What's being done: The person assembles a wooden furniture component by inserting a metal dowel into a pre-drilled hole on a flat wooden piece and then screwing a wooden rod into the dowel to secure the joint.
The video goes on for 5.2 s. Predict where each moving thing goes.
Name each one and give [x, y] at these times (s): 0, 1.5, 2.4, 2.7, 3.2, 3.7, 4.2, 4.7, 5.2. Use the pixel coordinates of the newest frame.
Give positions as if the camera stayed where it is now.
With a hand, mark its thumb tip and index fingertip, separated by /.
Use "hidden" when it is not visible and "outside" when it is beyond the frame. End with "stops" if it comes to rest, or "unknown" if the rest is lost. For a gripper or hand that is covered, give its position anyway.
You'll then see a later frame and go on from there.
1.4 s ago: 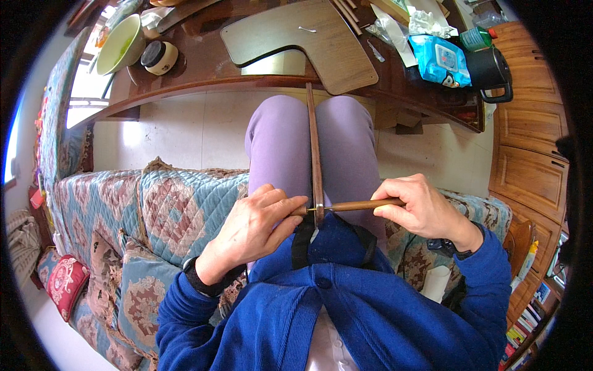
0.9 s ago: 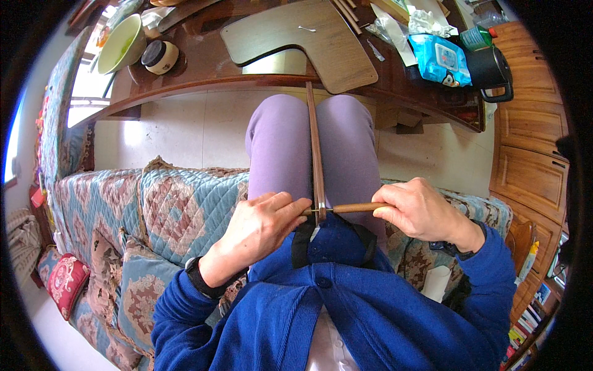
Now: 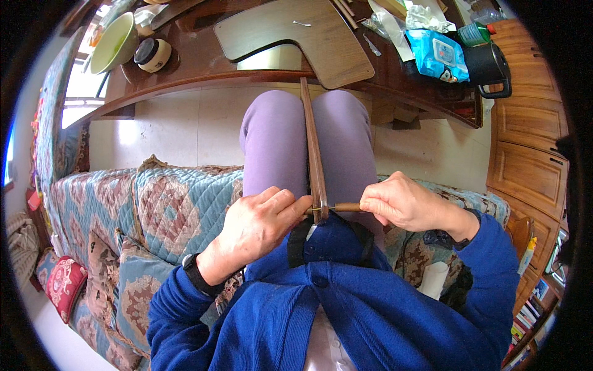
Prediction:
wooden rod with metal screw tip: [271, 213] [261, 213] [262, 222] [266, 212] [263, 221] [267, 208] [269, 210] [268, 219] [259, 185]
wooden rod with end hole: [372, 208] [360, 204] [357, 203] [365, 211] [357, 207] [363, 219] [363, 217] [363, 208] [376, 170]
left hand: [295, 219]/[307, 201] [288, 216]/[286, 211] [284, 219]/[279, 231] [292, 221]/[279, 212] [284, 217]/[276, 228] [290, 220]/[271, 210] [288, 220]/[269, 213] [290, 216]/[276, 229] [283, 173]/[275, 206]
right hand: [362, 207]/[364, 208] [359, 212]/[357, 196] [356, 213]/[352, 196] [346, 219]/[354, 213] [351, 219]/[351, 200] [342, 218]/[349, 225] [341, 222]/[351, 220] [352, 216]/[347, 199] [364, 182]/[364, 166]

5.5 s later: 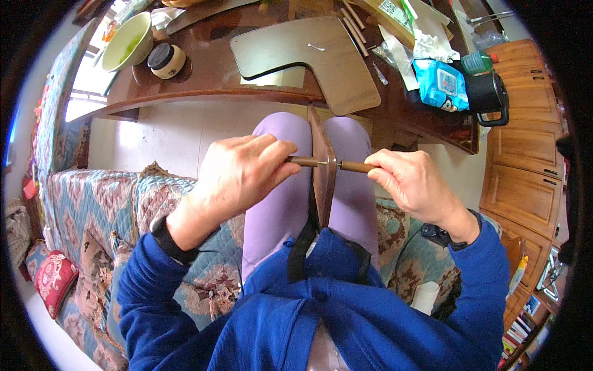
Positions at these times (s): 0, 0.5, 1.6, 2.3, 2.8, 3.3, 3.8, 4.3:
dark wooden panel: [322, 165] [321, 166] [317, 162] [302, 156] [308, 162] [328, 165] [336, 155] [331, 151]
wooden rod with metal screw tip: [265, 158] [265, 169] [260, 170] [224, 181] [229, 179] [285, 182] [321, 183] [309, 181]
wooden rod with end hole: [383, 170] [382, 174] [381, 182] [333, 192] [354, 189] [381, 177] [410, 166] [414, 160]
left hand: [294, 170]/[286, 156] [296, 183]/[279, 171] [284, 183]/[272, 174] [243, 184]/[234, 176] [248, 188]/[246, 175] [273, 204]/[260, 162] [310, 208]/[317, 176] [302, 205]/[315, 173]
right hand: [368, 174]/[373, 169] [365, 184]/[370, 173] [415, 189]/[382, 171] [341, 217]/[333, 182] [370, 204]/[362, 189] [385, 182]/[380, 172] [408, 172]/[400, 163] [410, 166]/[400, 157]

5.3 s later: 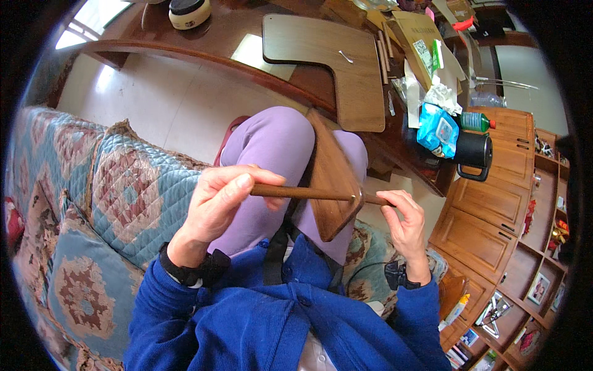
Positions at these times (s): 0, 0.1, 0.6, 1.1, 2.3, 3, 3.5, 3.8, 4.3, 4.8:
dark wooden panel: [332, 180] [332, 180] [326, 178] [322, 178] [318, 174] [318, 174] [318, 174] [318, 174] [315, 176] [314, 179]
wooden rod with metal screw tip: [301, 193] [294, 188] [280, 187] [269, 189] [263, 188] [269, 189] [270, 191] [269, 188] [264, 187] [232, 175]
wooden rod with end hole: [385, 201] [383, 202] [379, 201] [375, 204] [376, 200] [385, 210] [383, 198] [361, 202] [352, 207] [357, 200]
left hand: [245, 179]/[277, 174] [242, 171]/[260, 160] [311, 203]/[318, 182] [302, 205]/[306, 189] [301, 194]/[289, 196] [301, 194]/[293, 194] [302, 196]/[294, 192] [296, 206]/[292, 188] [288, 201]/[279, 188] [261, 191]/[257, 179]
right hand: [382, 208]/[380, 195] [381, 209]/[381, 195] [379, 208]/[384, 193] [354, 211]/[358, 200] [362, 206]/[369, 198] [371, 223]/[370, 213] [368, 213]/[365, 204] [333, 206]/[331, 203] [325, 202]/[328, 203] [326, 205]/[328, 195]

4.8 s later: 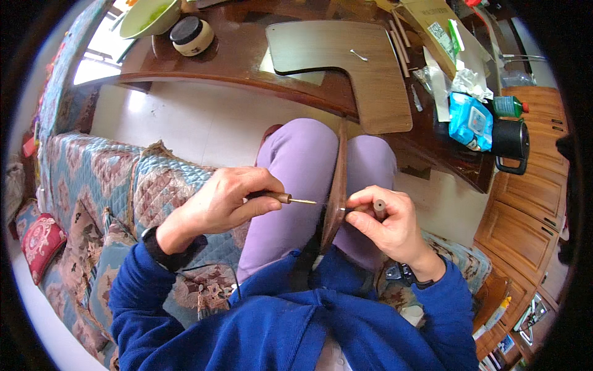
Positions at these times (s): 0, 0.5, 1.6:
wooden rod with metal screw tip: [252, 194] [283, 243] [321, 258]
wooden rod with end hole: [380, 211] [382, 266] [406, 271]
left hand: [280, 208]/[278, 195] [276, 234]/[306, 240] [346, 274]/[341, 256]
right hand: [348, 217]/[350, 207] [339, 242]/[339, 223] [361, 274]/[368, 254]

